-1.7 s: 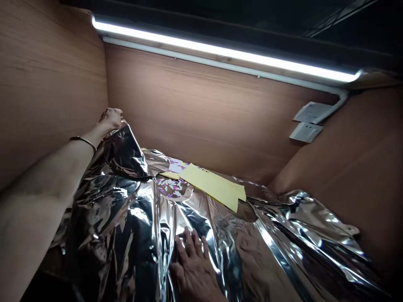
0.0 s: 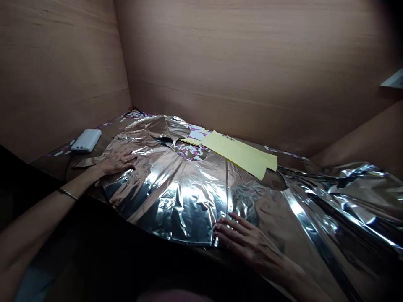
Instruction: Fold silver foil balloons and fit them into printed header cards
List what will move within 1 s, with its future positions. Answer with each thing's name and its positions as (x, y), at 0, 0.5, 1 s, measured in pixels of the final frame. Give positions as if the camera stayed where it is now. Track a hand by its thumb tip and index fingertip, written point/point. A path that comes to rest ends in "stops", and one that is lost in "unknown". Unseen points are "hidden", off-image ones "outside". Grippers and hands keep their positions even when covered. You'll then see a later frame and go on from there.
left hand: (134, 165)/(137, 156) (154, 205)/(159, 187) (163, 256)/(179, 221)
right hand: (231, 243)/(214, 236) (231, 243)/(218, 237) (229, 232)/(217, 234)

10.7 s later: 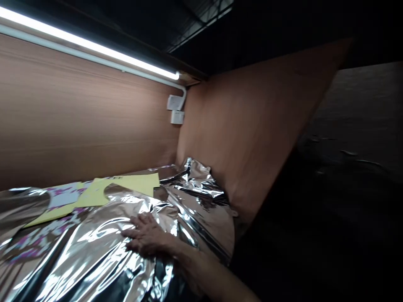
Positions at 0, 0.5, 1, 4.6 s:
silver foil balloon: (107, 247) (125, 223) (91, 301) (103, 286)
right hand: (125, 249)/(122, 234) (125, 248)/(123, 230) (132, 252)/(123, 242) outside/(113, 285)

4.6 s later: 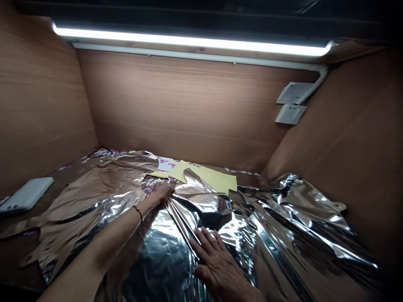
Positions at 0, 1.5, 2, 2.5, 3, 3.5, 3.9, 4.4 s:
silver foil balloon: (179, 235) (203, 258) (182, 260) (168, 264) (177, 265) (177, 280) (169, 301) outside
left hand: (177, 189)/(175, 185) (197, 269)/(203, 241) (170, 208)/(174, 210) unknown
right hand: (194, 269)/(188, 241) (227, 222)/(226, 234) (191, 270)/(185, 267) (175, 261)/(170, 246) outside/(163, 265) outside/(164, 269) outside/(161, 273) outside/(162, 272)

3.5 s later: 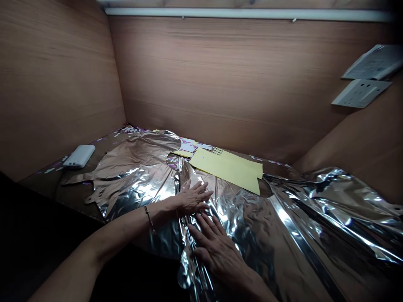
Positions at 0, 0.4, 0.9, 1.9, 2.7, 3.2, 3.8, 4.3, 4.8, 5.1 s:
silver foil balloon: (198, 235) (194, 247) (196, 250) (199, 251) (201, 261) (198, 209) (193, 203) (198, 204) (195, 239) (193, 259)
left hand: (208, 207)/(213, 194) (165, 250)/(182, 246) (183, 258)/(191, 259) (200, 252)/(194, 259) (184, 272)/(188, 272) unknown
right hand: (193, 250)/(188, 225) (190, 251)/(186, 227) (192, 252)/(186, 227) (200, 242)/(193, 222) (215, 253)/(200, 236) (221, 225)/(209, 226) (210, 209)/(215, 214) (210, 204)/(206, 192) (204, 269)/(197, 233) (225, 297)/(202, 254)

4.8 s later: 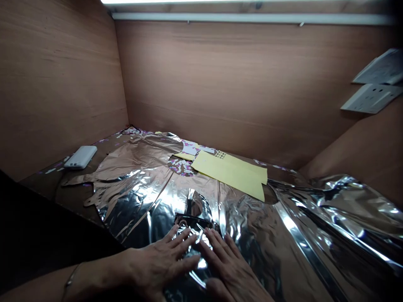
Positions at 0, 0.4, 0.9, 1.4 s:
silver foil balloon: (196, 247) (194, 270) (200, 226) (203, 224)
left hand: outside/(206, 255) (168, 296)/(199, 267) (188, 215)/(183, 215) (212, 236)/(207, 208)
right hand: (206, 281)/(199, 241) outside/(204, 265) (217, 232)/(222, 246) (216, 232)/(221, 216)

